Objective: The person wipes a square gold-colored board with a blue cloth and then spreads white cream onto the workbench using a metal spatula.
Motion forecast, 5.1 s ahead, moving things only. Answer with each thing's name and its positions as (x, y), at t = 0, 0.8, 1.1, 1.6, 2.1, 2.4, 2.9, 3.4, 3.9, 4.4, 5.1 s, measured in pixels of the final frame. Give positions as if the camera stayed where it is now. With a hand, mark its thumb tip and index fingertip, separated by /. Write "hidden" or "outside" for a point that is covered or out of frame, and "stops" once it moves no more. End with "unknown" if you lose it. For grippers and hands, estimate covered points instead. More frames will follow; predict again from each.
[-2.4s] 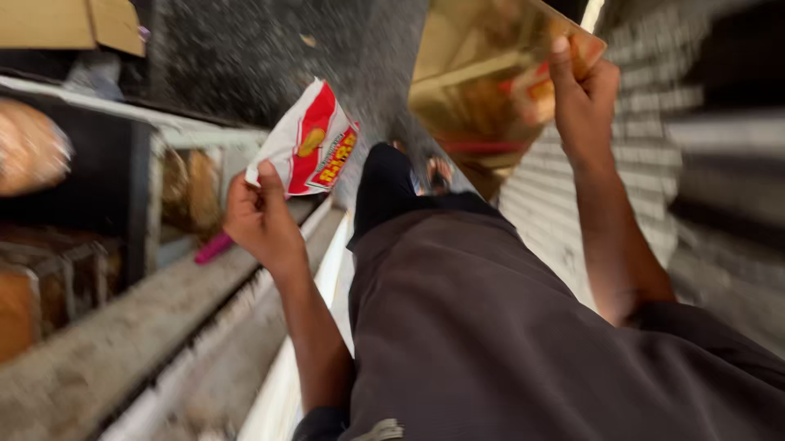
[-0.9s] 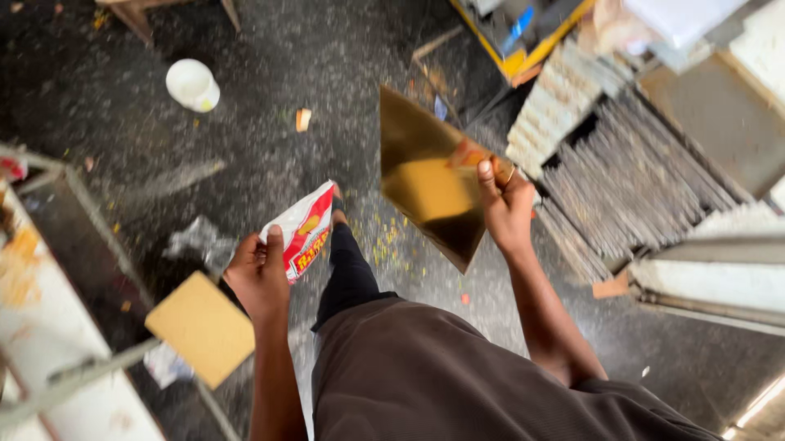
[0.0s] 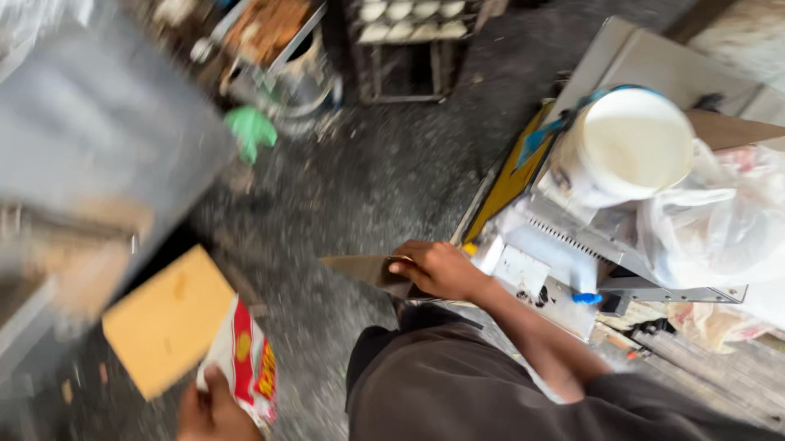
square gold board: (372, 272) (466, 63) outside outside outside outside outside outside outside outside outside
red and white paper packet: (243, 361) outside outside outside outside outside outside outside outside outside outside
left hand: (214, 369)/(218, 374) outside outside outside outside outside outside outside outside outside outside
right hand: (395, 270)/(394, 260) (520, 35)/(519, 57) outside outside outside outside outside outside outside outside outside

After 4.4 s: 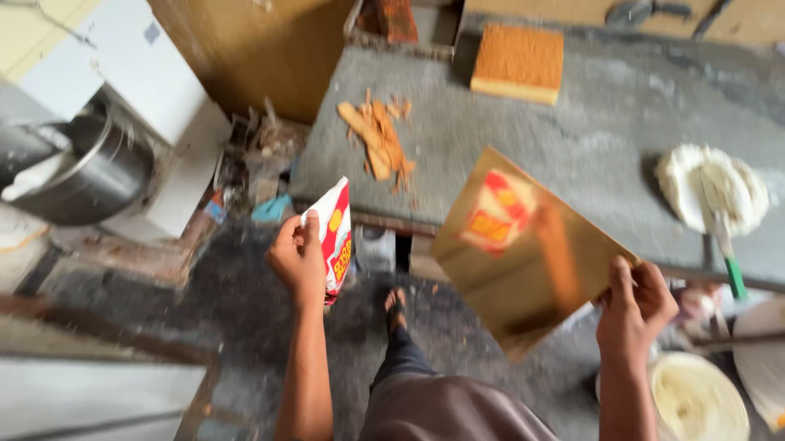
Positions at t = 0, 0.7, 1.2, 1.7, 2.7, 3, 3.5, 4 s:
square gold board: (527, 251) (499, 106) (487, 144) (469, 190) hidden hidden hidden hidden
red and white paper packet: (331, 239) (328, 147) (334, 156) (341, 158) hidden hidden hidden hidden
left hand: (313, 214)/(309, 224) (321, 158)/(320, 165) (329, 203)/(326, 209) (319, 288)/(311, 294) outside outside outside outside
right hand: (623, 261)/(615, 264) (585, 56)/(582, 78) (566, 84)/(559, 96) (510, 125)/(521, 122) (195, 400)/(175, 371) outside outside outside

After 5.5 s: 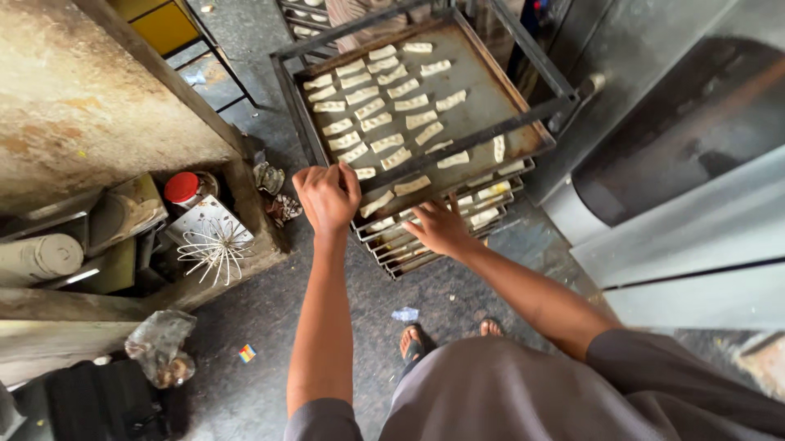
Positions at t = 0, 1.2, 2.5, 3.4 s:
black rack with trays of pastry strips: (411, 135) (406, 161) (408, 166) (420, 149)
left hand: (342, 161)/(342, 184) (339, 163)/(345, 187) (331, 171)/(334, 190) (359, 171)/(357, 170)
right hand: (404, 227)/(410, 208) (435, 226)/(447, 201) (468, 211)/(482, 191) (458, 240)/(465, 229)

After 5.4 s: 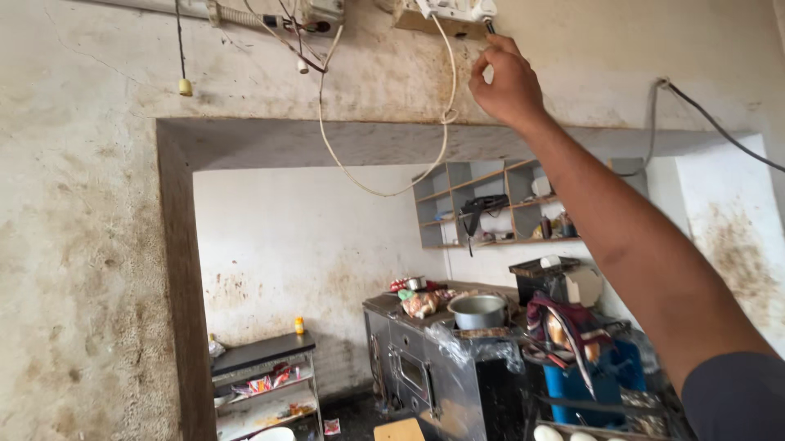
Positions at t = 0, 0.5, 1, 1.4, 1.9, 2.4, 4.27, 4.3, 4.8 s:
right hand: (474, 76)/(476, 73) (593, 256)/(597, 249) unknown

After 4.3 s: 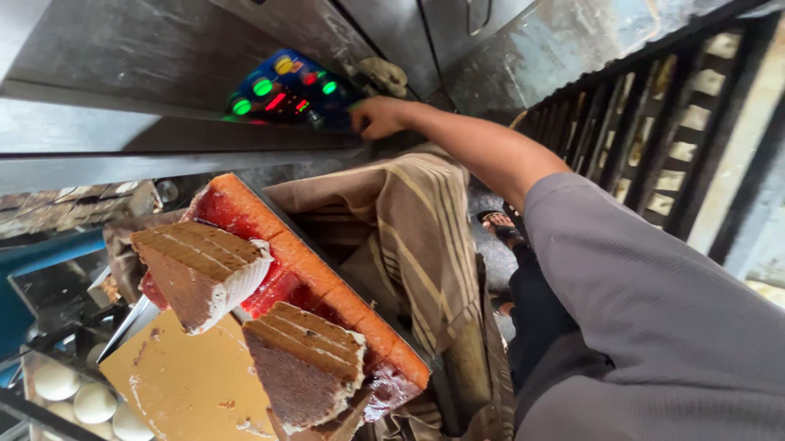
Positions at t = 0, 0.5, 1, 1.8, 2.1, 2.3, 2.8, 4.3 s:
black rack with trays of pastry strips: (669, 141) (669, 141) (774, 209) (694, 145) (694, 145) (694, 145) (694, 145) hidden
left hand: (463, 406)/(404, 400) (469, 426)/(397, 421) (460, 440)/(400, 440) outside unknown
right hand: (364, 137)/(355, 129) (421, 99)/(429, 77) outside outside outside outside outside outside

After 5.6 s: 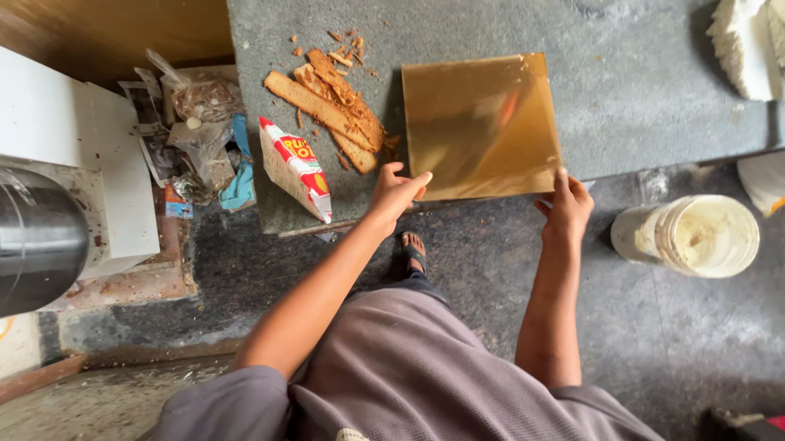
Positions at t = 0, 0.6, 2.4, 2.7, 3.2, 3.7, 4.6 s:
square gold board: (481, 126) (238, 88) outside outside outside outside hidden
blue cloth: (239, 172) (239, 172) outside outside outside outside outside
left hand: (430, 176)/(406, 167) (201, 198)/(203, 154) outside outside outside outside outside
right hand: (562, 170)/(556, 172) (399, 107)/(385, 108) outside outside outside outside outside

